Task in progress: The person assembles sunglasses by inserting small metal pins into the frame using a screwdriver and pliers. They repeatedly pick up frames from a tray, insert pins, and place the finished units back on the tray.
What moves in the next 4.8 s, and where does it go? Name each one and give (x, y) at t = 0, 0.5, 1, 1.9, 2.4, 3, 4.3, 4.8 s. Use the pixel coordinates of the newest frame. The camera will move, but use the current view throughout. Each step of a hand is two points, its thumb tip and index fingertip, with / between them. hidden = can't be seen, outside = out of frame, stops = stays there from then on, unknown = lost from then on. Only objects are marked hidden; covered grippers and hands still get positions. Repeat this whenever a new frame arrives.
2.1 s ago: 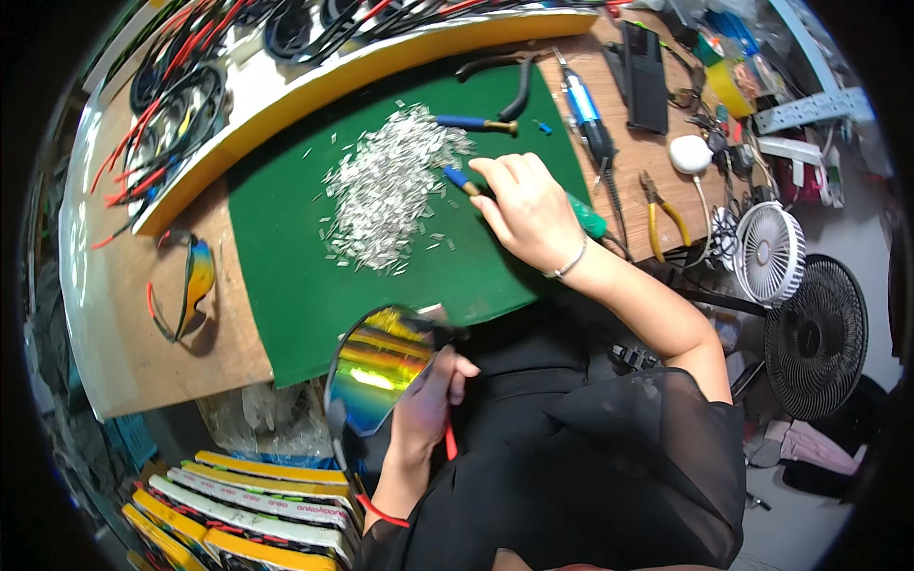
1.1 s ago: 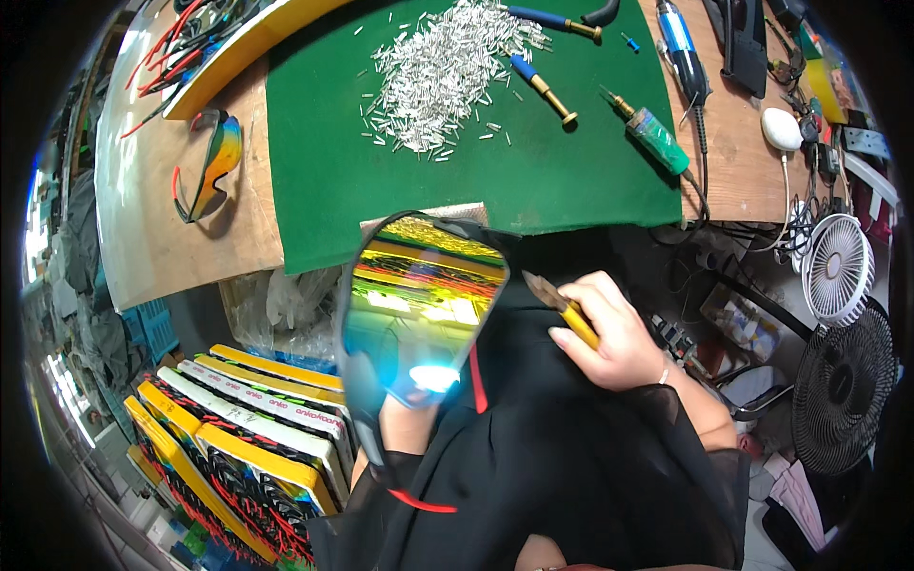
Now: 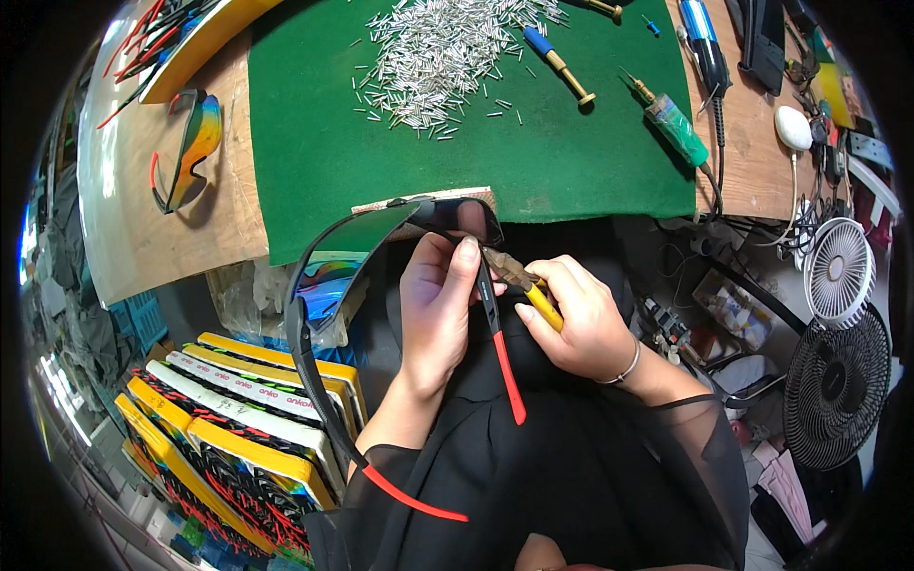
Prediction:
mirrored sunglasses with red tips: (386, 228) (391, 225) (402, 240) (380, 237) (404, 229) (522, 227) (505, 198) (499, 191)
yellow-handled pliers: (531, 290) (540, 303) (538, 308) (588, 308) (719, 261) (763, 176) stops
left hand: (468, 240)/(476, 236) (476, 258)/(476, 258) (475, 261)/(478, 263) (452, 259)/(456, 265) (474, 252)/(475, 254) (545, 277)/(546, 258) (522, 275)/(535, 258) (520, 273)/(533, 253)
right hand: (525, 310)/(533, 272) (534, 324)/(538, 292) (529, 328)/(533, 295) (586, 328)/(588, 298) (700, 275)/(710, 243) (576, 241)/(564, 204) (569, 209)/(562, 204) (567, 208)/(558, 202)

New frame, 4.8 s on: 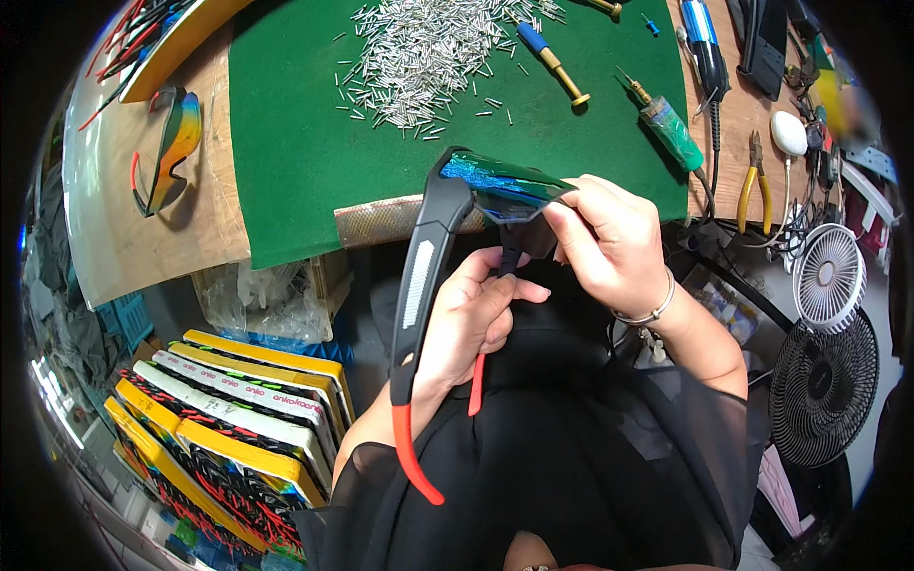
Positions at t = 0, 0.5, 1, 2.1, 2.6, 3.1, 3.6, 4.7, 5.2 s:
mirrored sunglasses with red tips: (486, 193) (454, 195) (445, 207) (429, 197) (425, 187) (436, 180) (440, 177) (444, 181) (456, 179)
green electric screwdriver: (667, 128) (667, 128) (655, 124) (567, 134) (580, 197) (589, 259) (583, 247) hidden hidden
left hand: (505, 276)/(519, 255) (502, 249)/(520, 268) (507, 238)/(525, 255) (510, 239)/(528, 262) (497, 226)/(523, 245) stops
right hand: (555, 212)/(546, 207) (533, 226)/(530, 206) (642, 128)/(657, 92) (546, 155)/(512, 105) (591, 180)/(552, 130) (586, 271)/(547, 243) (575, 258)/(547, 227) (569, 258)/(536, 218) (559, 261)/(531, 218)

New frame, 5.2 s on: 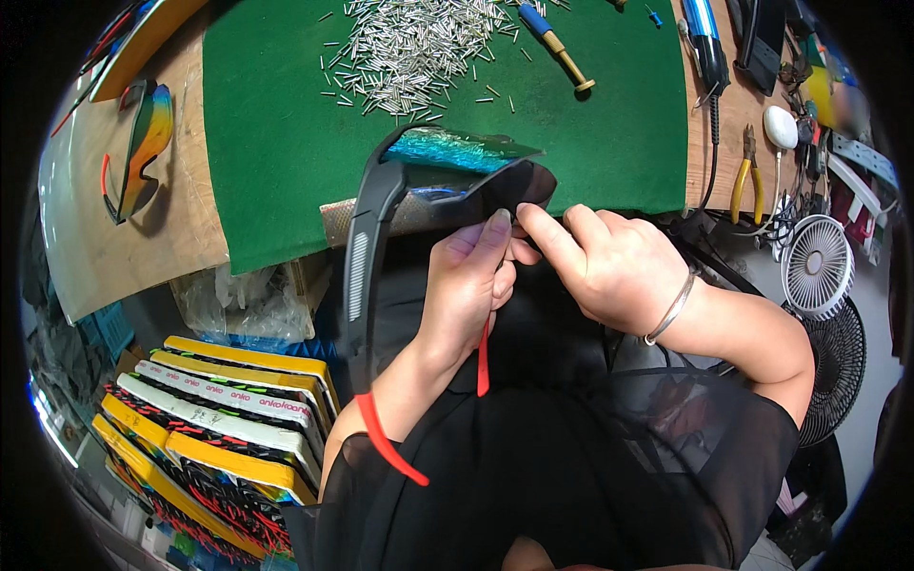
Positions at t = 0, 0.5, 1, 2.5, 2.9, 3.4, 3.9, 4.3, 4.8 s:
mirrored sunglasses with red tips: (457, 168) (400, 174) (571, 205) (169, 105) stops
mirrored sunglasses with red tips: (143, 147) (143, 147) (143, 147) (139, 167) (380, 260) (536, 141) (395, 207) (405, 184) (406, 179)
blue and brass screwdriver: (554, 46) (554, 46) (554, 46) (554, 46) (554, 46) (554, 46) (554, 46) (555, 41) (588, 220)
left hand: (496, 211)/(524, 249) (473, 211)/(508, 231) (525, 241)/(522, 192) (134, 190)/(124, 188) (391, 290)/(375, 271) (406, 227)/(390, 170) (503, 230)/(527, 241) (503, 225)/(530, 247) (495, 222)/(516, 245)
right hand: (561, 254)/(532, 210) (610, 250)/(578, 210) (588, 214)/(591, 117) (491, 154)/(483, 145) (565, 166)/(509, 173) (584, 322)/(591, 318) (586, 231)/(567, 209) (546, 40)/(556, 14) (575, 229)/(567, 214)

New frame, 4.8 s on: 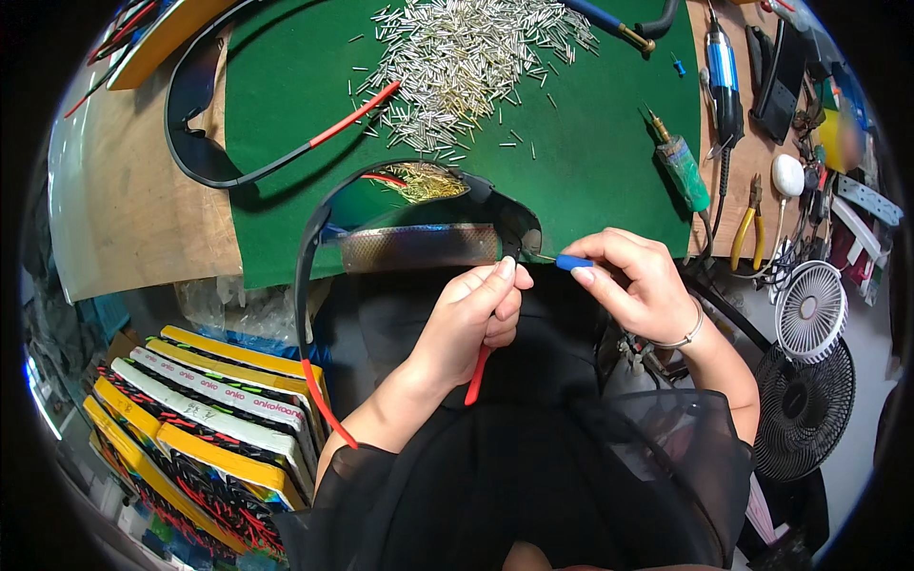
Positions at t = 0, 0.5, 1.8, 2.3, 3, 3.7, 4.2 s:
mirrored sunglasses with red tips: (421, 211) (430, 216) (428, 236) (422, 223) stops
blue and brass screwdriver: (593, 266) (583, 262) (574, 269) (576, 261) (579, 260) (573, 257) (574, 265)
right hand: (580, 274)/(574, 259) (572, 268)/(567, 254) (555, 274)/(581, 275) (555, 263)/(567, 283) (552, 269)/(572, 278) (561, 260)/(588, 239) (545, 274)/(582, 265)

